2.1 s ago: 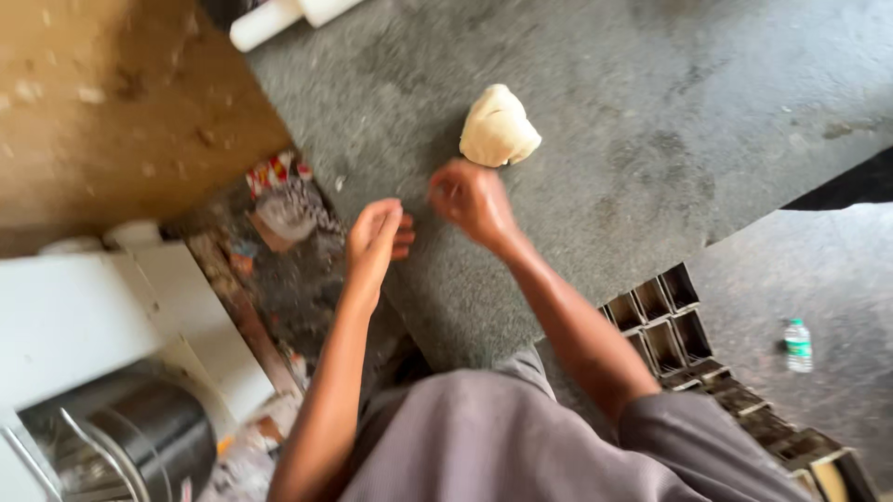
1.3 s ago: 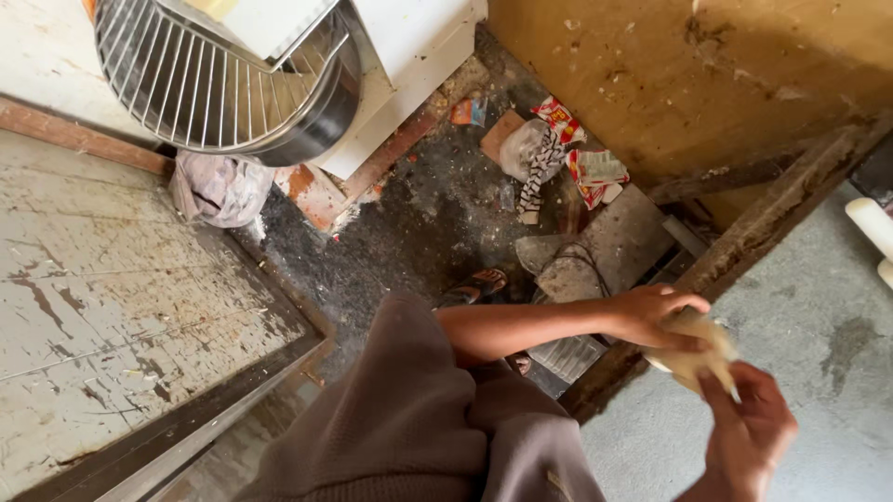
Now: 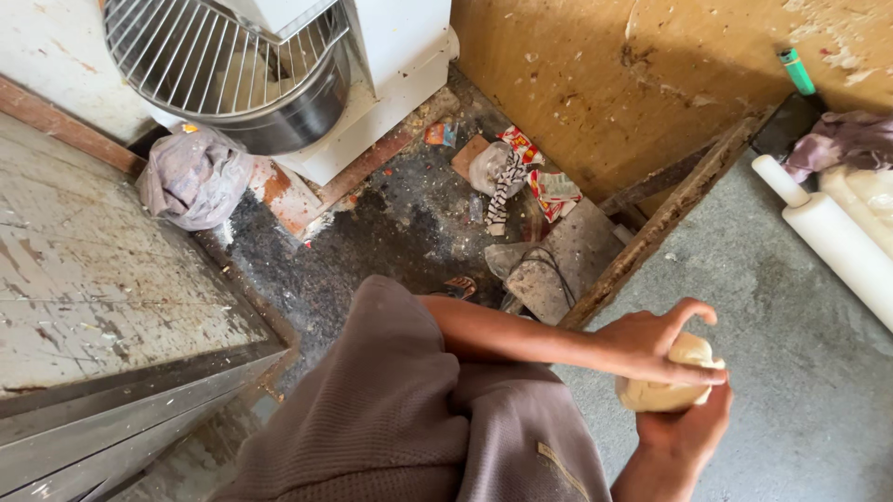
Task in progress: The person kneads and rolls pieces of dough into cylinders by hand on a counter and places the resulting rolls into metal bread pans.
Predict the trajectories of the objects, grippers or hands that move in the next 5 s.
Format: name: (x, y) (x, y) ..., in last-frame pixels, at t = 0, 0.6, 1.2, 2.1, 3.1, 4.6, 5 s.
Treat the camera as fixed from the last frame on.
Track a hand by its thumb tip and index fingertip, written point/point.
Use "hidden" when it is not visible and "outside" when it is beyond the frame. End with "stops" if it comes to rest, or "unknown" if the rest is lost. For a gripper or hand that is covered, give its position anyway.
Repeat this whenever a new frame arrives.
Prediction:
pale dough piece: (670, 376) (674, 337) (747, 498) (652, 424) (641, 394) (645, 426) (652, 427)
left hand: (716, 379)/(704, 326) (721, 328)/(696, 321) (659, 366)/(657, 350) (684, 420)/(716, 416) (637, 361)/(639, 348) (648, 423)/(652, 419) (613, 414)/(622, 414)
right hand: (731, 371)/(694, 341) (769, 379)/(701, 330) (688, 452)/(699, 462) (699, 423)/(715, 429) (653, 434)/(652, 440) (676, 430)/(671, 429) (637, 429)/(646, 433)

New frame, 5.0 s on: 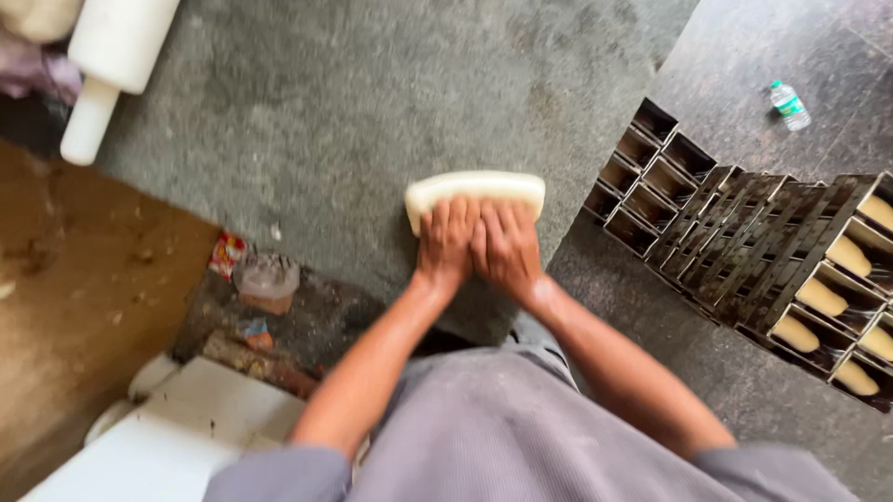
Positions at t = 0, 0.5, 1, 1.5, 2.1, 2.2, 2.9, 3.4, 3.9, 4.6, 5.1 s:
pale dough piece: (474, 195) (487, 188) (473, 236) (458, 193) (451, 179) (455, 198) (598, 295) (888, 312) (840, 287) hidden hidden
left hand: (474, 224)/(472, 209) (455, 145)/(444, 155) (469, 245)/(481, 201) (465, 205)/(450, 169) (457, 141)/(438, 118) (452, 205)/(431, 174) (562, 287)/(561, 260) (866, 314)/(860, 289) (723, 265)/(721, 242) (458, 134)/(447, 122) (383, 154)/(366, 153)
right hand: (476, 234)/(479, 218) (476, 162)/(478, 139) (467, 246)/(489, 194) (454, 207)/(477, 159) (463, 149)/(480, 123) (473, 201)/(493, 164) (658, 331)/(653, 301) outside (761, 315)/(791, 315) (639, 128)/(639, 124) outside

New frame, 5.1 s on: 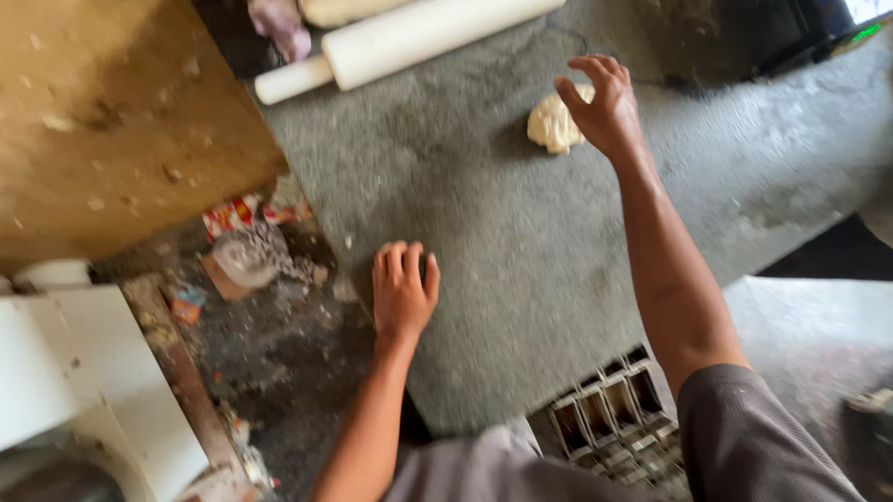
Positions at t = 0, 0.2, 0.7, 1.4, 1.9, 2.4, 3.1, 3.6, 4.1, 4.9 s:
pale dough piece: (558, 120) (584, 102) (615, 98) (481, 304) (438, 234) (624, 154) (845, 59) (443, 83) (406, 136) (563, 279)
left hand: (433, 253)/(419, 243) (436, 255)/(422, 246) (443, 241)/(429, 232) (492, 259)/(492, 272) (401, 239)/(389, 226) (435, 245)/(412, 232) (451, 246)/(429, 235) (452, 251)/(433, 238) (436, 252)/(416, 241) (437, 239)/(415, 227)
right hand: (562, 85)/(577, 64) (532, 121)/(547, 95) (574, 98)/(605, 106) (511, 287)/(515, 273) (538, 194)/(523, 204) (814, 238)/(830, 234) (790, 126)/(788, 123) (511, 62)/(518, 77) (491, 88)/(504, 88) (572, 250)/(601, 240)

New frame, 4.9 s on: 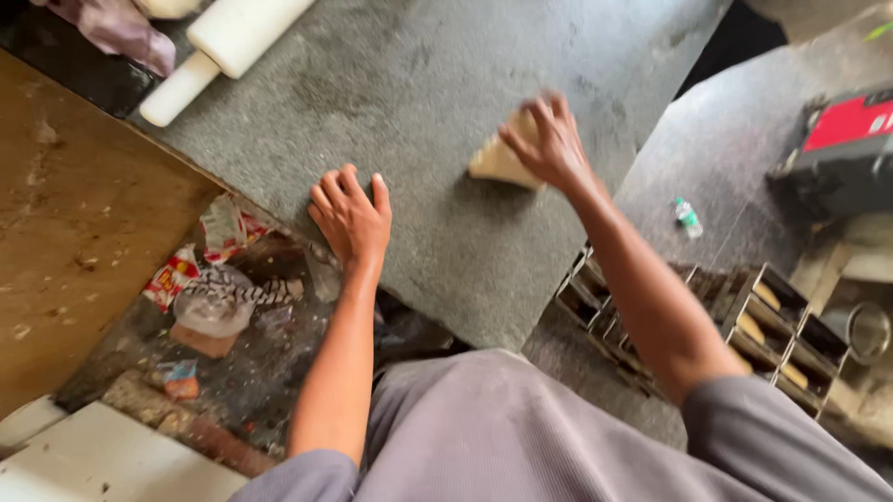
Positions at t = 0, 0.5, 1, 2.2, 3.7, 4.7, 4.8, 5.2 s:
pale dough piece: (508, 153) (484, 200) (501, 176) (489, 208) (499, 188) (491, 185) (491, 185) (497, 189)
left hand: (375, 176)/(349, 172) (362, 177)/(336, 169) (511, 132)/(512, 92) (428, 191)/(396, 176) (513, 166)/(504, 165) (483, 215)/(481, 205) (484, 213)/(481, 204) (492, 212)/(485, 202)
right hand: (503, 138)/(524, 120) (466, 204)/(483, 188) (527, 93)/(537, 76) (552, 211)/(564, 205) (498, 166)/(522, 144) (489, 207)/(494, 190) (490, 205)/(494, 189) (508, 216)/(509, 212)

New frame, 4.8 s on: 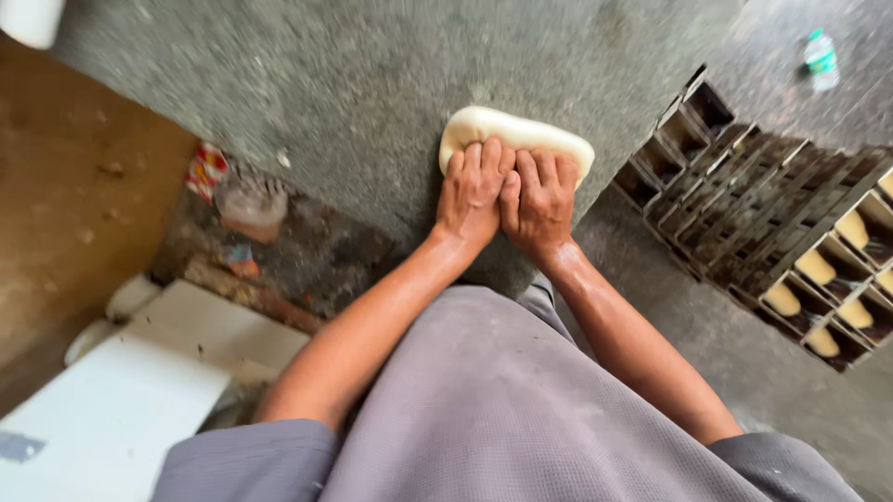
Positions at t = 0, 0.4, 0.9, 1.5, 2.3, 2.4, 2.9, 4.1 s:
pale dough piece: (516, 141) (517, 159) (505, 174) (508, 162) (518, 193) (519, 172) (503, 170) (483, 166)
left hand: (509, 174)/(505, 164) (512, 189)/(504, 173) (501, 207)/(494, 207) (507, 161)/(497, 154) (521, 208)/(543, 171) (517, 194)/(538, 156) (508, 191)/(496, 156) (488, 151)/(464, 118)
right hand: (511, 176)/(517, 152) (527, 209)/(531, 196) (516, 208)/(517, 202) (536, 180)/(535, 172) (504, 217)/(550, 164) (505, 205)/(549, 152) (500, 201)/(530, 158) (495, 155)/(510, 126)

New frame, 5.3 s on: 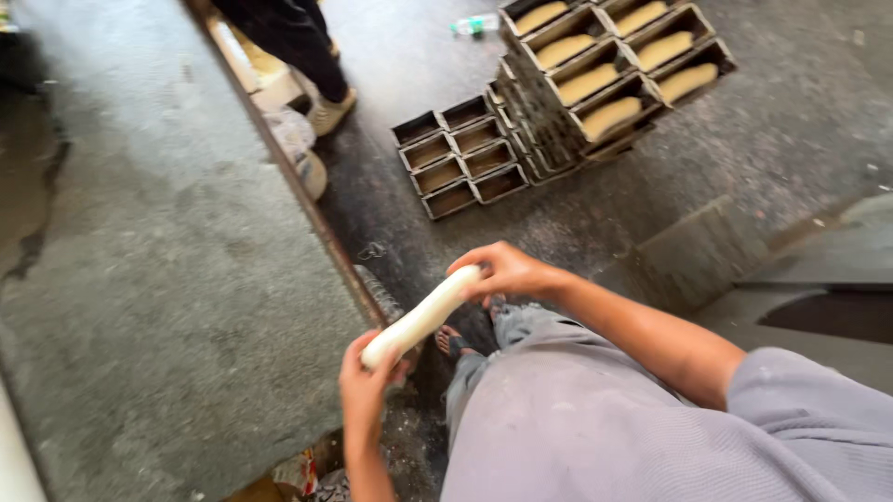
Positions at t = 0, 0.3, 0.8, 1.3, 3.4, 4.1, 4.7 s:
pale dough piece: (421, 317) (527, 191) (637, 3) outside hidden hidden hidden
four-compartment metal bread pan: (484, 148) (484, 148) (484, 148) hidden (503, 136) (521, 120) (538, 122)
left hand: (391, 347)/(376, 334) (495, 216)/(479, 203) (619, 26)/(598, 9) (520, 81)/(494, 83) (512, 79)/(509, 72) (499, 26)/(487, 15) (493, 31)/(485, 25)
right hand: (463, 292)/(449, 273) (569, 177)/(569, 152) (663, 7)/outside (601, 9)/(602, 10) (506, 215)/(509, 219) (580, 201)/(581, 203) (592, 184)/(595, 189)

